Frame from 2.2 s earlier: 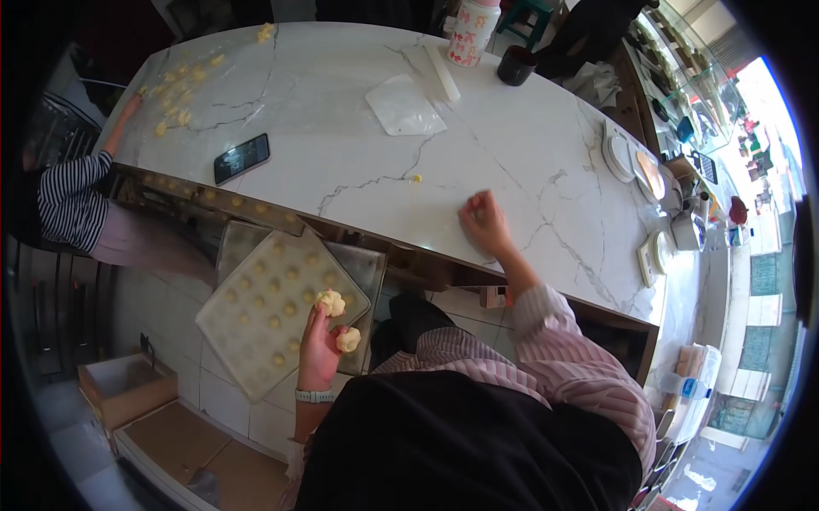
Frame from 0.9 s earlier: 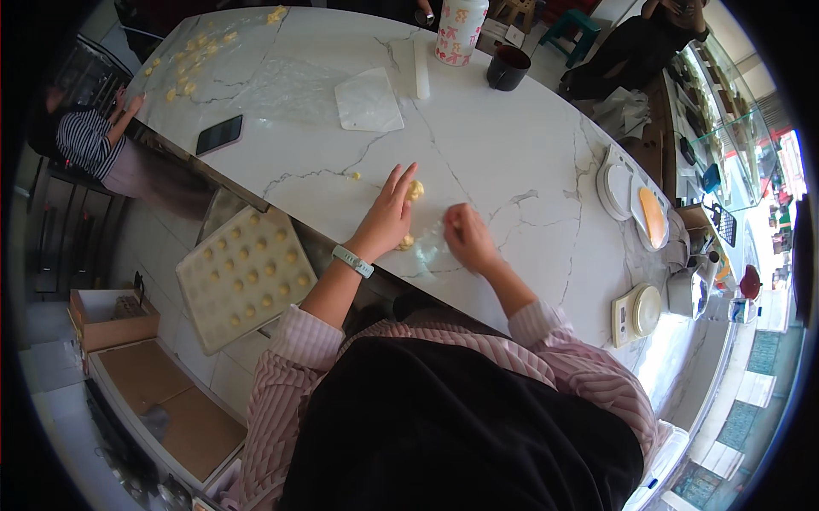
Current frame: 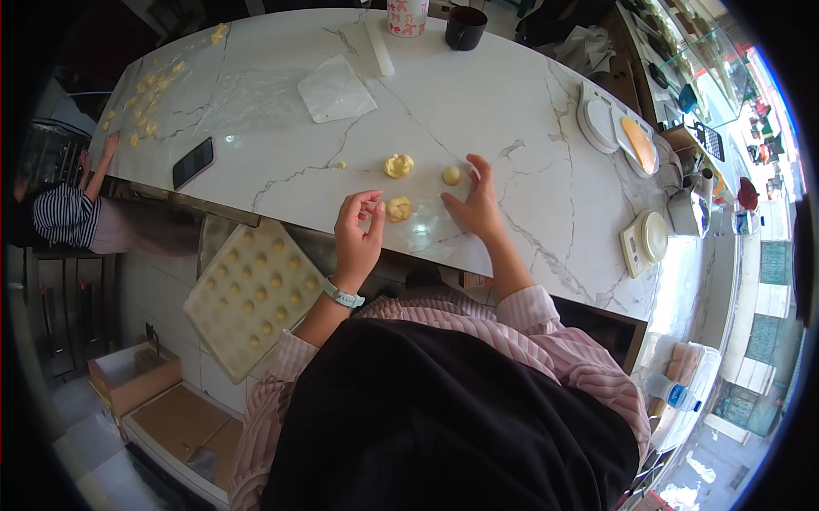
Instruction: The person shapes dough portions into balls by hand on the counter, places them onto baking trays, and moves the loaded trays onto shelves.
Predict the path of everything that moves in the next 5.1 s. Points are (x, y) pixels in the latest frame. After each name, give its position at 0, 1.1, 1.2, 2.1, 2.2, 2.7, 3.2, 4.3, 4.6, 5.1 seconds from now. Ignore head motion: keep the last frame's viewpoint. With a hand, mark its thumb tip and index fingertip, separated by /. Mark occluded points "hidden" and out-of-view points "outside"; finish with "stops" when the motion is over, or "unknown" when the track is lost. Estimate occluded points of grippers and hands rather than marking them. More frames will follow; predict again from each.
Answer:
yellow dough ball: (450, 175) (268, 346) (266, 352) (238, 326) stops
yellow dough ball: (399, 208) hidden hidden hidden hidden hidden hidden (475, 209) (473, 205) (471, 198)
left hand: (385, 204)/(381, 191) (278, 339)/(271, 342) (275, 344)/(268, 349) (254, 323)/(239, 323) (257, 326)/(245, 327) (308, 315)/(305, 311) (297, 282)/(295, 277) (357, 259)/(356, 256) (412, 230)/(404, 214) (470, 208)/(483, 183)
right hand: (451, 184)/(474, 152) (476, 172)/(486, 169) (472, 187)/(482, 184) (508, 201)/(519, 196) (525, 183)/(536, 181) (510, 158)/(517, 158) (488, 147)/(493, 143) (467, 205)/(468, 186) (455, 177)/(460, 158) (529, 314)/(516, 306)

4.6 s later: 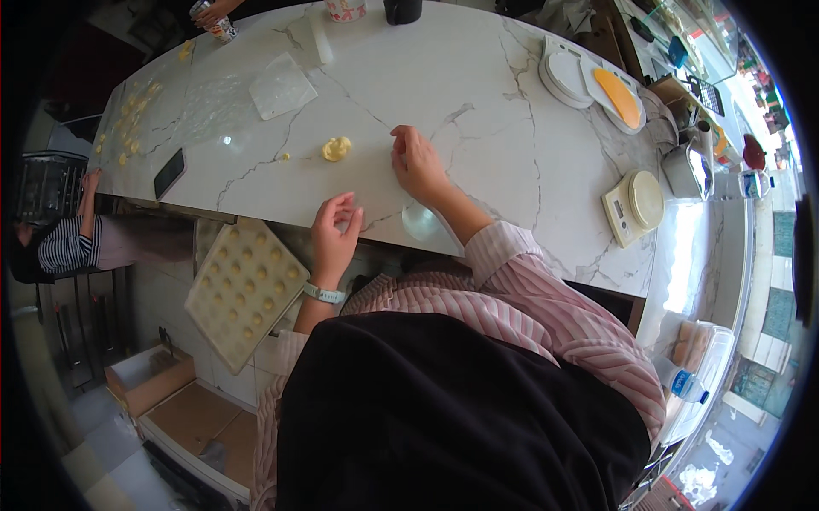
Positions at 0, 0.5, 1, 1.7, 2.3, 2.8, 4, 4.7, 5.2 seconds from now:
yellow dough ball: (424, 175) (425, 168) (382, 187) (286, 347) (254, 354) (261, 359) (238, 348) stops
yellow dough ball: (337, 149) (337, 149) (337, 149) (337, 149) (339, 147) hidden hidden (436, 155) (406, 154)
left hand: (359, 208)/(350, 193) (420, 179)/(430, 150) (384, 196)/(384, 177) (294, 344)/(285, 334) (258, 348)/(252, 345) (267, 354)/(261, 354) (267, 353)/(256, 359) (299, 341)/(289, 341) (304, 314)/(294, 312)
right hand: (403, 149)/(406, 128) (497, 289)/(483, 280) (475, 320)/(482, 321) (438, 284)/(448, 283) (353, 153)/(341, 144) (379, 122)/(397, 107) (430, 102)/(443, 101) (430, 146)/(435, 140) (407, 158)/(419, 120)

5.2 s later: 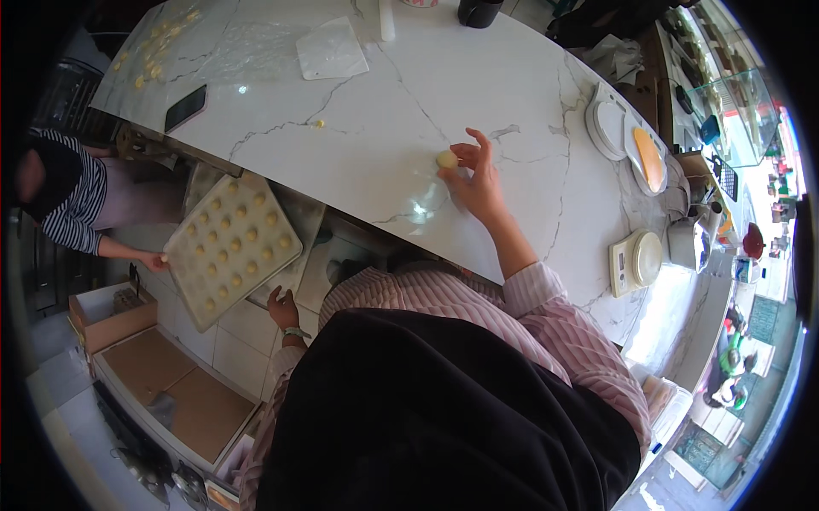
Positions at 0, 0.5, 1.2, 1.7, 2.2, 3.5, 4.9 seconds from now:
yellow dough ball: (447, 160) (449, 164) (452, 171) hidden hidden (212, 316) hidden
left hand: (287, 287)/(278, 283) (269, 243)/(264, 238) (297, 214)/(295, 208) (347, 189)/(341, 180) (443, 181)/(447, 164) (217, 312)/(206, 315) (227, 38)/(218, 30)
right hand: (444, 163)/(467, 129) (460, 141)/(463, 129) (446, 149)/(459, 126) (428, 157)/(431, 143) (493, 162)/(502, 150) (422, 136)/(438, 136) (371, 167)/(370, 165)

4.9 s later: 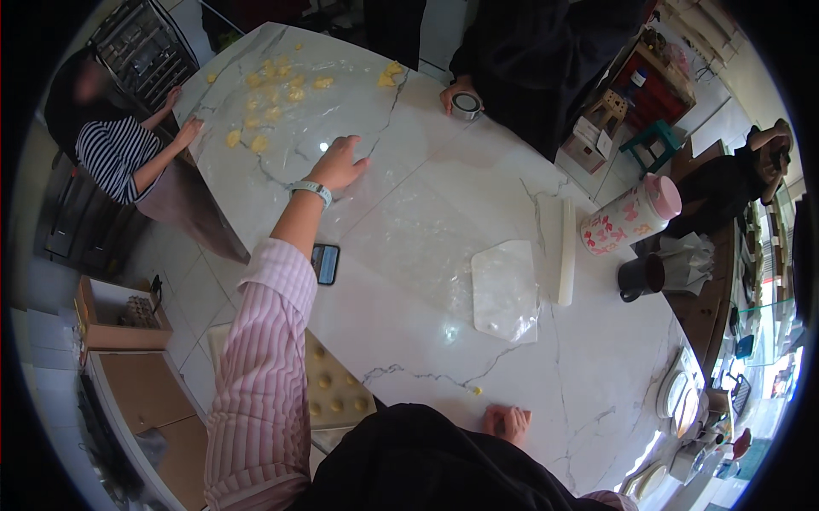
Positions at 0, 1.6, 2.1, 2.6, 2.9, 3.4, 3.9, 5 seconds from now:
yellow dough ball: hidden (408, 249) (456, 381) (538, 442) (537, 427) (549, 422) hidden hidden
yellow dough ball: hidden (378, 282) (426, 408) (403, 462) (378, 454) (408, 476) (424, 487) (494, 421)
left hand: (366, 159)/(356, 136) (376, 287)/(405, 235) (432, 412)/(464, 374) (403, 472)/(423, 433) (384, 460)/(392, 436) (413, 477)/(411, 460) (432, 486)/(428, 473) (499, 438)/(499, 406)
right hand: (492, 412)/(493, 412) (488, 406)/(491, 407) (473, 409)/(498, 385) (539, 447)/(550, 435) (548, 415)/(558, 409) (555, 401)/(564, 397) (540, 399)/(550, 394) (557, 391)/(562, 389)

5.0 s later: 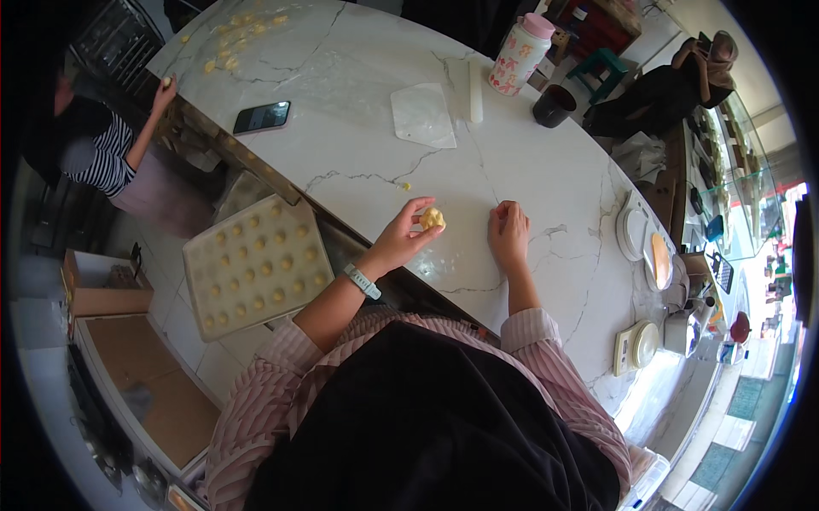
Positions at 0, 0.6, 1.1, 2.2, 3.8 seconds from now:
left hand: (438, 235)/(433, 204) outside outside (373, 148)/(350, 126) (370, 146)/(350, 125)
right hand: (497, 211)/(502, 208) (495, 220)/(497, 219) (503, 224)/(512, 221) (519, 262)/(526, 262) (532, 243)/(541, 227)

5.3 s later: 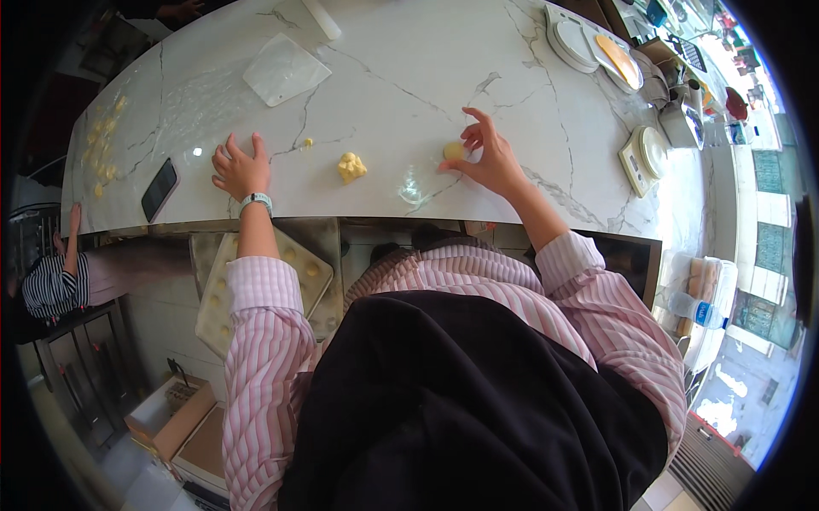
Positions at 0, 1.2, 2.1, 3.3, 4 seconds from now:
yellow dough ball: (454, 152) (448, 166) (262, 352) (210, 316) (210, 316)
yellow dough ball: (351, 166) (351, 166) hidden (457, 128) hidden
left hand: (257, 132)/(231, 132) (446, 177)/(447, 156) (266, 345)/(264, 352) (298, 324)/(282, 324) (322, 324)/(310, 323)
right hand: (454, 143)/(469, 107) (477, 134)/(481, 118) (452, 108)/(463, 106) (451, 118)/(462, 110) (410, 109)/(417, 100)

